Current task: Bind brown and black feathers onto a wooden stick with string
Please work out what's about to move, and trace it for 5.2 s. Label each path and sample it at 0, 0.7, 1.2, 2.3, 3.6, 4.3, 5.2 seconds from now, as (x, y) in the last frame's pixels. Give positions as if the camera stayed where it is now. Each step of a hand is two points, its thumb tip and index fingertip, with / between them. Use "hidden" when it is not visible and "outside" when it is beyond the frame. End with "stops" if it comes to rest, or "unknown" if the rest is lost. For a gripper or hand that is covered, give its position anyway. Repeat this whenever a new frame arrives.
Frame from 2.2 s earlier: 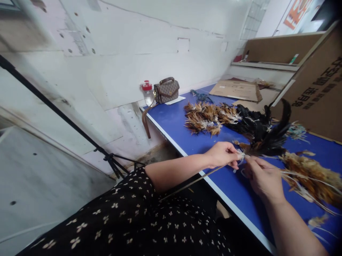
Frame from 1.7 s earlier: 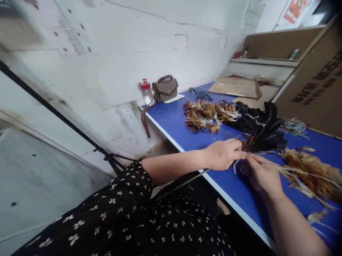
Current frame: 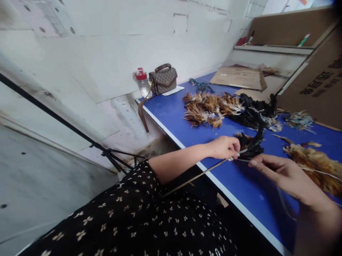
wooden stick with black feathers: (231, 158) (230, 161) (230, 160) (233, 156) (234, 155) (234, 155) (233, 151)
white string: (247, 161) (249, 138) (243, 138) (250, 146) (246, 149) (246, 148) (249, 145)
left hand: (240, 157)/(238, 153) (242, 158)/(238, 156) (244, 160)/(236, 155) (234, 156)/(232, 156) (236, 152)/(236, 156) (235, 151)/(236, 156) (243, 149)/(230, 146)
right hand: (251, 164)/(250, 168) (257, 137)/(257, 139) (242, 154)/(240, 155) (239, 155)/(236, 153) (242, 153)/(240, 154) (242, 153)/(240, 154) (238, 156)/(245, 157)

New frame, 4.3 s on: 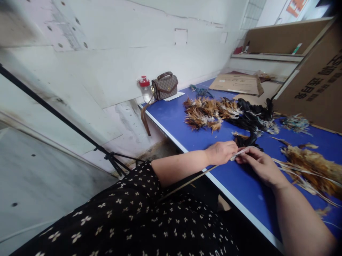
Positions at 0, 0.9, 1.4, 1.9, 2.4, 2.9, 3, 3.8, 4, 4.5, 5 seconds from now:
wooden stick with black feathers: (234, 156) (232, 153) (230, 157) (229, 157) (230, 157) (231, 157) (231, 156) (230, 156) (230, 156) (228, 154) (227, 153)
white string: (244, 149) (247, 146) (245, 145) (244, 146) (246, 149) (255, 145) (252, 145) (256, 145) (265, 151) (264, 149) (263, 149)
left hand: (234, 153)/(235, 157) (241, 150)/(229, 148) (247, 154)/(233, 151) (241, 154)/(230, 151) (238, 159)/(233, 154) (233, 155)/(234, 155) (232, 154)/(234, 155) (237, 154)/(232, 151) (241, 151)/(232, 149) (237, 149)/(232, 148) (233, 144)/(229, 147)
right hand: (241, 153)/(239, 155) (237, 157)/(244, 159) (239, 156)/(240, 161) (237, 157)/(239, 161) (240, 159)/(238, 163) (237, 157)/(235, 147) (236, 156)/(234, 148) (235, 156)/(235, 153) (235, 156)/(235, 156) (234, 154)/(232, 152) (232, 154)/(229, 153)

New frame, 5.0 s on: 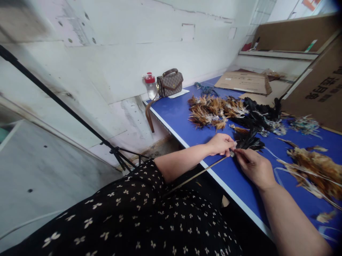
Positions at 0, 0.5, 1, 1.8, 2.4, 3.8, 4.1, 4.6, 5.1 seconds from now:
wooden stick with black feathers: (231, 153) (232, 152) (233, 153) (234, 152) (234, 152) (234, 151) (234, 151) (235, 151) (237, 150)
left hand: (237, 143)/(234, 146) (237, 150)/(235, 150) (235, 153)/(235, 155) (234, 153)/(234, 155) (235, 153)/(236, 151) (233, 152)/(231, 153) (232, 152)/(230, 152) (232, 152)/(231, 154) (239, 155)/(232, 155)
right hand: (237, 154)/(233, 152) (235, 155)/(236, 156) (236, 151)/(237, 155) (237, 152)/(237, 154) (238, 151)/(238, 154) (238, 150)/(240, 153) (242, 153)/(243, 154) (245, 153)/(245, 153) (246, 153)/(245, 152)

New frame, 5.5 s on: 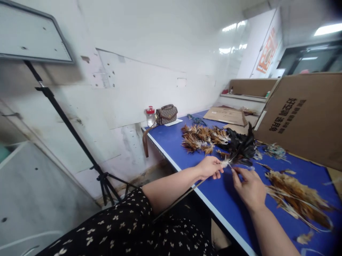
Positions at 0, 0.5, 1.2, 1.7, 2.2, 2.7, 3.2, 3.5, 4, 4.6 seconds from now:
wooden stick with black feathers: (223, 164) (225, 162) (228, 172) (203, 152) (198, 155) (203, 158) (206, 164) (204, 163) (205, 166) (208, 168)
white string: (238, 169) (237, 171) (235, 170) (223, 164) (213, 164) (211, 163) (237, 181) (241, 181) (236, 180) (240, 182)
small brown feather tuft: (222, 154) (222, 154) (222, 154) (222, 154) (221, 152) (204, 157) (207, 155) (205, 155) (205, 155) (208, 157)
left hand: (229, 165)/(222, 170) (232, 165)/(221, 165) (233, 176)/(229, 179) (207, 154)/(204, 157) (200, 157)/(198, 160) (205, 162)/(203, 164) (211, 167)/(209, 170) (208, 162)/(207, 169) (208, 165)/(205, 170) (210, 165)/(207, 171)
right hand: (233, 170)/(232, 170) (230, 171)/(228, 170) (230, 171)/(228, 178) (241, 169)/(241, 169) (222, 153)/(223, 154) (217, 161)/(212, 159) (215, 168)/(206, 161) (219, 170)/(213, 159) (210, 165)/(210, 170) (210, 165)/(214, 173)

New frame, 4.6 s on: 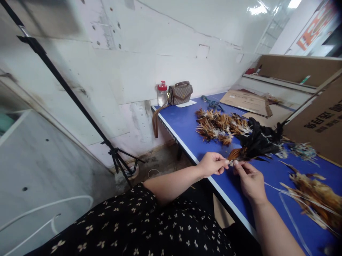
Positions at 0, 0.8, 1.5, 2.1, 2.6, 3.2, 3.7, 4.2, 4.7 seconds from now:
wooden stick with black feathers: (229, 163) (226, 163) (228, 163) (213, 140) (212, 141) (226, 152) (225, 154) (225, 152) (223, 150)
white string: (270, 186) (269, 185) (268, 186) (224, 144) (231, 157) (269, 180) (266, 179) (264, 177) (267, 178)
small brown feather tuft: (236, 154) (236, 156) (236, 156) (220, 135) (219, 133) (231, 145) hidden hidden hidden
golden-brown feather tuft: hidden hidden hidden (237, 133) (241, 130) (244, 142) (241, 143) (238, 144) (235, 141)
left hand: (233, 161)/(227, 166) (228, 162)/(225, 169) (233, 167)/(227, 171) (214, 141)/(211, 144) (214, 143)/(210, 145) (233, 152)/(227, 154) (232, 153)/(229, 154) (230, 152)/(231, 155) (232, 149)/(226, 153)
right hand: (233, 161)/(234, 169) (233, 162)/(234, 170) (233, 162)/(235, 170) (232, 142)/(229, 140) (243, 138)/(243, 139) (239, 146)/(239, 151) (237, 148)/(235, 153) (233, 147)/(232, 153) (229, 149)/(229, 151)

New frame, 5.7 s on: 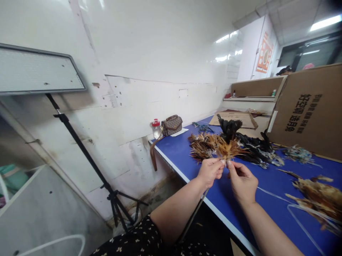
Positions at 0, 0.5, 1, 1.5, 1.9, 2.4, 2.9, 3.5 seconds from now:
wooden stick with black feathers: (223, 163) (223, 164) (221, 164) (223, 167) (223, 168) (225, 172) (221, 176) (221, 176)
golden-brown feather tuft: (228, 149) (224, 150) (223, 151) (226, 154) (227, 156) (229, 158) (226, 162) (227, 164)
left hand: (229, 160)/(221, 168) (228, 162)/(222, 173) (227, 162)/(221, 172) (226, 165)/(222, 174) (226, 167)/(226, 177) (228, 168)/(227, 176) (227, 172)/(223, 183) (227, 175)/(222, 178)
right hand: (228, 161)/(227, 163) (227, 161)/(227, 166) (224, 163)/(225, 167) (226, 164)/(227, 168) (223, 166)/(225, 168) (226, 167)/(228, 172) (222, 173)/(225, 179) (222, 174)/(225, 178)

